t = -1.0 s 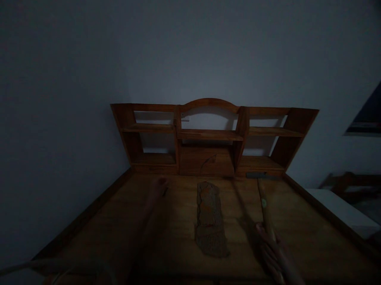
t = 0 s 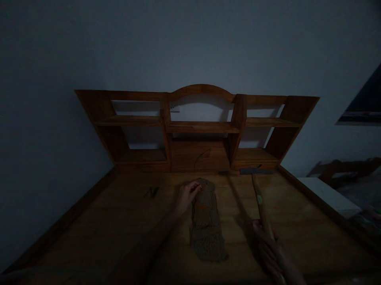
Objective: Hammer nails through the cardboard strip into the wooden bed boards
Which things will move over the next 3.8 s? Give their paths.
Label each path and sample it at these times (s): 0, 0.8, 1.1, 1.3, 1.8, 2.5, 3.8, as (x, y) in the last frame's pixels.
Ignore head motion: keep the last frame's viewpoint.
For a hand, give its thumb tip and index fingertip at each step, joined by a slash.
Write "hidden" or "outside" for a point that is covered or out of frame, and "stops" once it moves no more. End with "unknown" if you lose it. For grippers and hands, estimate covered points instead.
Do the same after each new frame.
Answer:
wooden-handled hammer: (261, 207) (242, 203) (228, 197) (223, 200) (224, 201) (221, 203) (217, 206)
right hand: (256, 226)/(253, 227) (246, 228)/(247, 219) (233, 223)/(236, 211) (229, 225)/(229, 215) (228, 222)/(231, 213) (226, 224)/(227, 213) (224, 227)/(224, 219)

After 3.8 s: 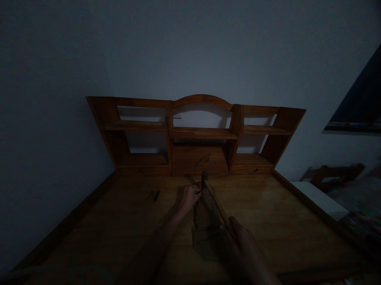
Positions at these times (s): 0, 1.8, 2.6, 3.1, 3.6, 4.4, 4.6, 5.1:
wooden-handled hammer: (218, 207) (250, 204) (250, 204) (250, 205) (251, 204) (251, 205) (250, 206) (244, 204)
left hand: (202, 192)/(203, 196) (203, 193)/(206, 188) unknown
right hand: (226, 227)/(225, 220) (253, 221)/(253, 218) (252, 221)/(250, 219) (251, 222)/(248, 218) (251, 220)/(247, 218) (251, 219)/(247, 217) (250, 218)/(246, 217) (246, 224)/(243, 222)

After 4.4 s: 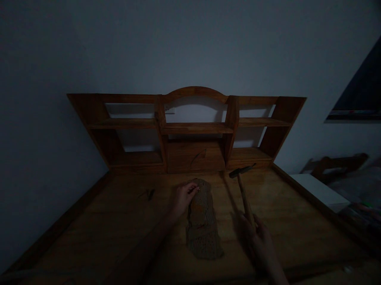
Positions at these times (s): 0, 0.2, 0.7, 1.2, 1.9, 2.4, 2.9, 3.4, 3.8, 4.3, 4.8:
wooden-handled hammer: (245, 201) (245, 202) (238, 201) (218, 199) (218, 200) (220, 200) (222, 202) (223, 202) (220, 204) (215, 210) (220, 204)
right hand: (245, 216)/(242, 214) (244, 216)/(241, 213) (238, 222)/(237, 220) (220, 225)/(220, 217) (220, 223)/(220, 221) (222, 224)/(221, 219) (224, 226)/(224, 220) (225, 226)/(224, 224) (223, 228)/(223, 223) (220, 232)/(221, 224) (221, 230)/(225, 218)

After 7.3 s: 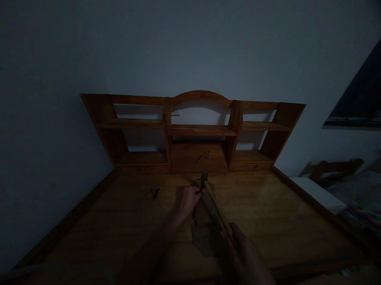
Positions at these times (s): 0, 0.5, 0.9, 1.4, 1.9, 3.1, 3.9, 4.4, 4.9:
wooden-handled hammer: (219, 210) (219, 210) (219, 211) (226, 205) hidden (244, 204) stops
left hand: (202, 191)/(202, 196) (202, 191)/(203, 193) (202, 191)/(203, 195) (203, 191)/(203, 192) (197, 191)/(207, 188) (196, 193)/(207, 187) (197, 194)/(208, 190) (196, 190)/(206, 182) (197, 192)/(207, 183)

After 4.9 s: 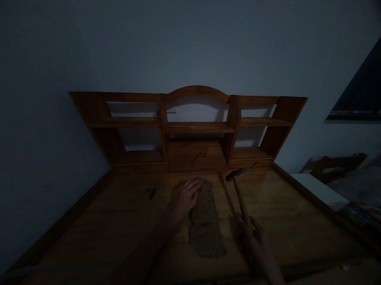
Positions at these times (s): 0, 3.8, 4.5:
wooden-handled hammer: (242, 203) (241, 204) (226, 208)
left hand: (194, 192)/(204, 182) (200, 191)/(201, 190) (201, 192)/(203, 192)
right hand: (241, 220)/(239, 219) (241, 219)/(239, 219) (233, 241)/(232, 227)

